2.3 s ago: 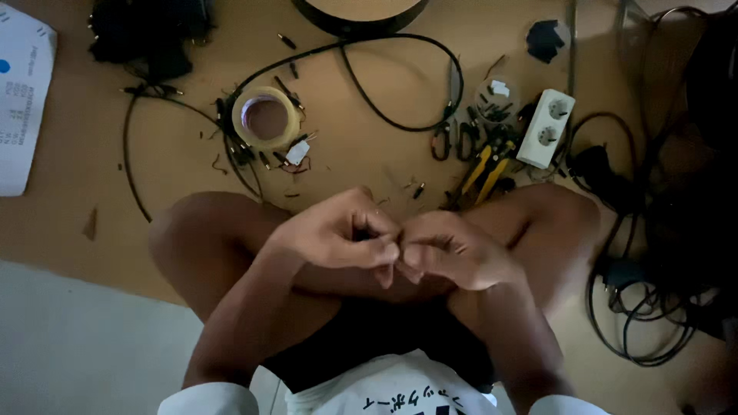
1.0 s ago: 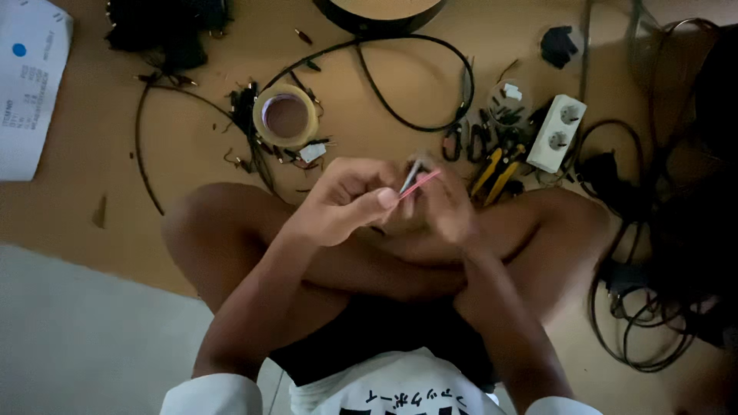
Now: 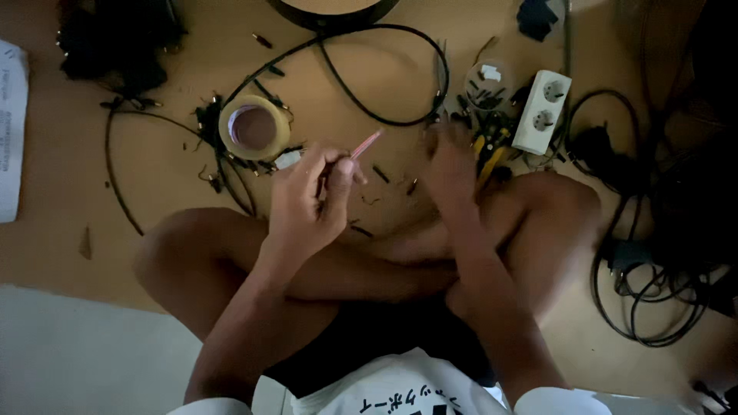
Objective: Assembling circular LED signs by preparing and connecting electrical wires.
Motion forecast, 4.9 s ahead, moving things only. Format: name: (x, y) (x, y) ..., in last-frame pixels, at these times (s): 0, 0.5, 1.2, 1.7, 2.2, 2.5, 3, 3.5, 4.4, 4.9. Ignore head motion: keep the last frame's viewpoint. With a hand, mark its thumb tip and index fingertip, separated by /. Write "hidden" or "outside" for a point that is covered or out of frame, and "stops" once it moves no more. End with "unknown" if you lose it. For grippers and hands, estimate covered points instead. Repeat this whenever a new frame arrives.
short black cable with red and white wires: (355, 156) (343, 159) (365, 167) (391, 179) (389, 178) (386, 176) (369, 190) (381, 213) (360, 184) (344, 188)
scissors with black and red handles: (442, 98) (442, 98) (425, 191) (407, 211) (406, 207) (405, 201) (421, 132) (414, 115) stops
left hand: (348, 161)/(356, 170) (338, 158)/(349, 163) (361, 160)/(372, 181) (387, 171)/(393, 195) (385, 171)/(392, 191) (381, 169)/(389, 190) (361, 183)/(379, 197) (372, 204)/(390, 214) (353, 192)/(367, 195) (358, 190)/(364, 178)
right hand: (425, 137)/(433, 135) (427, 130)/(451, 112) (407, 241)/(409, 181) (402, 252)/(407, 204) (405, 251)/(406, 202) (401, 243)/(407, 205) (416, 159)/(438, 132) (413, 146)/(427, 126) (464, 156)/(484, 159) (441, 172)/(475, 159)

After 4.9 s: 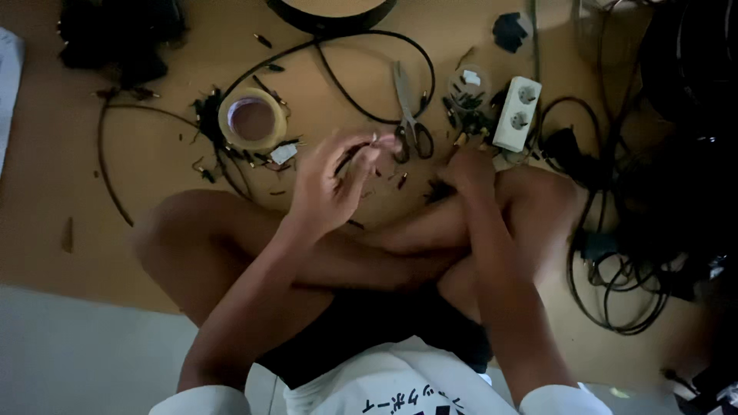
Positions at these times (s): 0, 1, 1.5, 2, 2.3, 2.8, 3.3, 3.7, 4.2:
short black cable with red and white wires: (363, 148) (383, 125) (394, 139) (388, 126) (404, 148) stops
yellow and black wire stripper: (470, 138) (483, 144) (413, 181) (432, 159) (417, 170) (410, 184) (408, 189) (410, 192) (401, 204)
left hand: (376, 149)/(381, 139) (380, 138)/(383, 141) (424, 163)/(388, 137) (386, 141)/(374, 112) (392, 149)/(395, 140) (399, 147)/(400, 147) (387, 147)/(397, 146) (395, 145)/(401, 143) (399, 150)/(403, 146)
right hand: (432, 168)/(461, 158) (472, 171)/(473, 152) (421, 236)/(404, 238) (387, 229)/(367, 231) (380, 234)/(362, 235) (376, 258)/(360, 241) (380, 253)/(373, 240) (386, 248)/(375, 244) (387, 258)/(388, 245)

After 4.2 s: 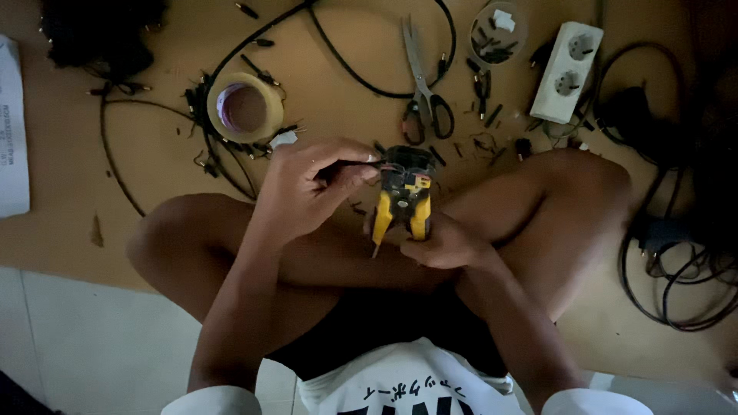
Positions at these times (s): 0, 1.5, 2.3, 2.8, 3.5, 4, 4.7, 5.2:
short black cable with red and white wires: (376, 165) (364, 162) (384, 153) (372, 145) (369, 149) (409, 182) (412, 182) (407, 175)
yellow and black wire stripper: (402, 202) (454, 143) (478, 135) stops
left hand: (372, 165)/(380, 157) (368, 161)/(367, 153) (376, 153)/(389, 154) (369, 146)/(372, 160) (370, 158)/(374, 167) (408, 189)/(405, 195) (414, 188)/(412, 193) (406, 182)/(408, 187)
right hand: (394, 255)/(396, 239) (422, 186)/(421, 173) (456, 118)/(452, 139) (466, 122)/(462, 137) (468, 171)/(484, 148) (421, 195)/(422, 186) (442, 185)/(434, 198) (429, 186)/(426, 183)

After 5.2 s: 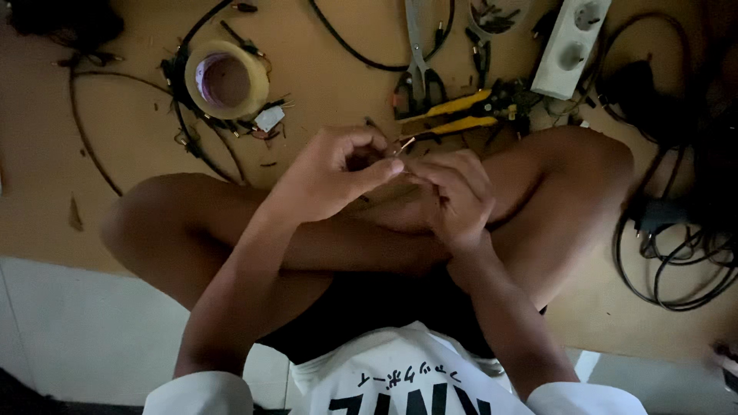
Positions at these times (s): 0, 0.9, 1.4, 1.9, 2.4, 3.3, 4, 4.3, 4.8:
short black cable with red and white wires: (398, 153) (392, 152) (400, 160) (398, 153) (400, 158) (399, 158) (399, 158) (395, 159) (398, 174)
left hand: (397, 160)/(400, 166) (390, 159)/(393, 169) (399, 165)/(397, 178) (398, 159)/(398, 172) (400, 160)/(401, 173) (393, 161)/(401, 172) (395, 154)/(402, 171) (392, 158)/(399, 177) (400, 175)/(406, 199)
right hand: (421, 165)/(418, 162) (415, 168)/(418, 157) (426, 167)/(416, 176) (418, 162)/(413, 157) (424, 169)/(418, 173) (416, 170)/(424, 186) (418, 173)/(413, 179) (423, 169)/(415, 188) (416, 173)/(431, 117)

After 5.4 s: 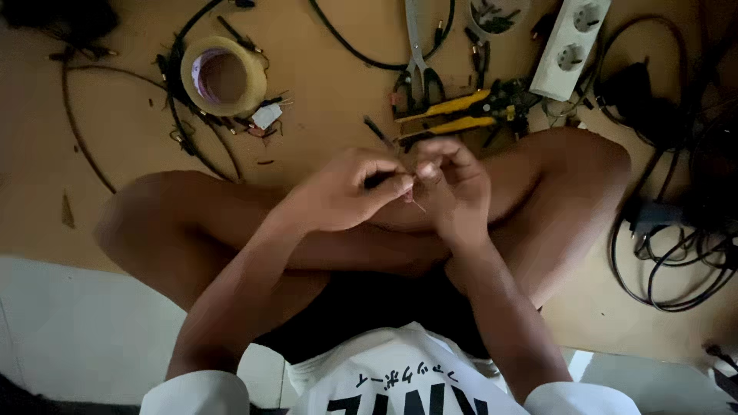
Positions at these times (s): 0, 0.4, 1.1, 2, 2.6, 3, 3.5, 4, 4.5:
left hand: (408, 186)/(416, 185) (407, 177)/(403, 204) (393, 172)/(403, 199) (397, 171)/(391, 205) (404, 180)/(377, 211) (397, 166)/(368, 202) (401, 172)/(377, 206) (398, 164)/(383, 201) (402, 168)/(377, 202)
right hand: (421, 164)/(424, 151) (423, 168)/(422, 187) (422, 166)/(410, 167) (415, 174)/(407, 174) (427, 178)/(426, 198) (415, 169)/(409, 167) (415, 179)/(408, 176) (434, 170)/(423, 161) (415, 178)/(410, 177)

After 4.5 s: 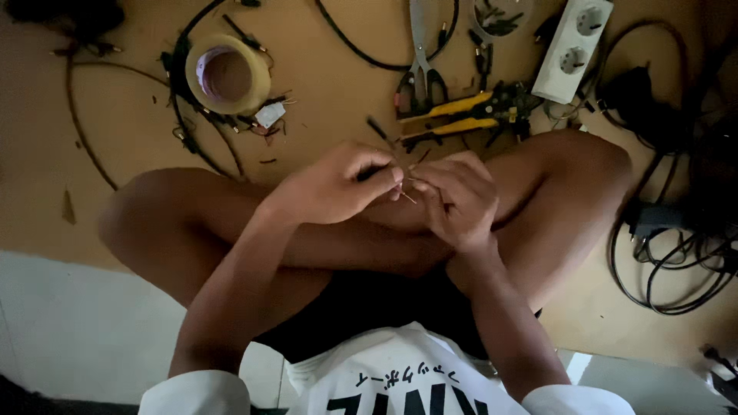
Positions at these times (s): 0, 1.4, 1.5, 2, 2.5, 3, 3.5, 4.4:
short black cable with red and white wires: (399, 175) (396, 172) (400, 172) (401, 175) (396, 160) (400, 159) (392, 160) (395, 172)
left hand: (407, 167)/(381, 199) (399, 160)/(384, 195) (402, 163)/(391, 196) (407, 170)/(397, 194) (395, 155)/(403, 175) (400, 156)/(401, 177) (387, 153)/(408, 166) (389, 168)/(403, 184)
right hand: (419, 176)/(414, 176) (422, 173)/(422, 145) (414, 172)/(413, 156) (421, 175)/(418, 177) (422, 178)/(433, 153) (416, 170)/(420, 158) (419, 168)/(418, 172) (423, 165)/(420, 157)

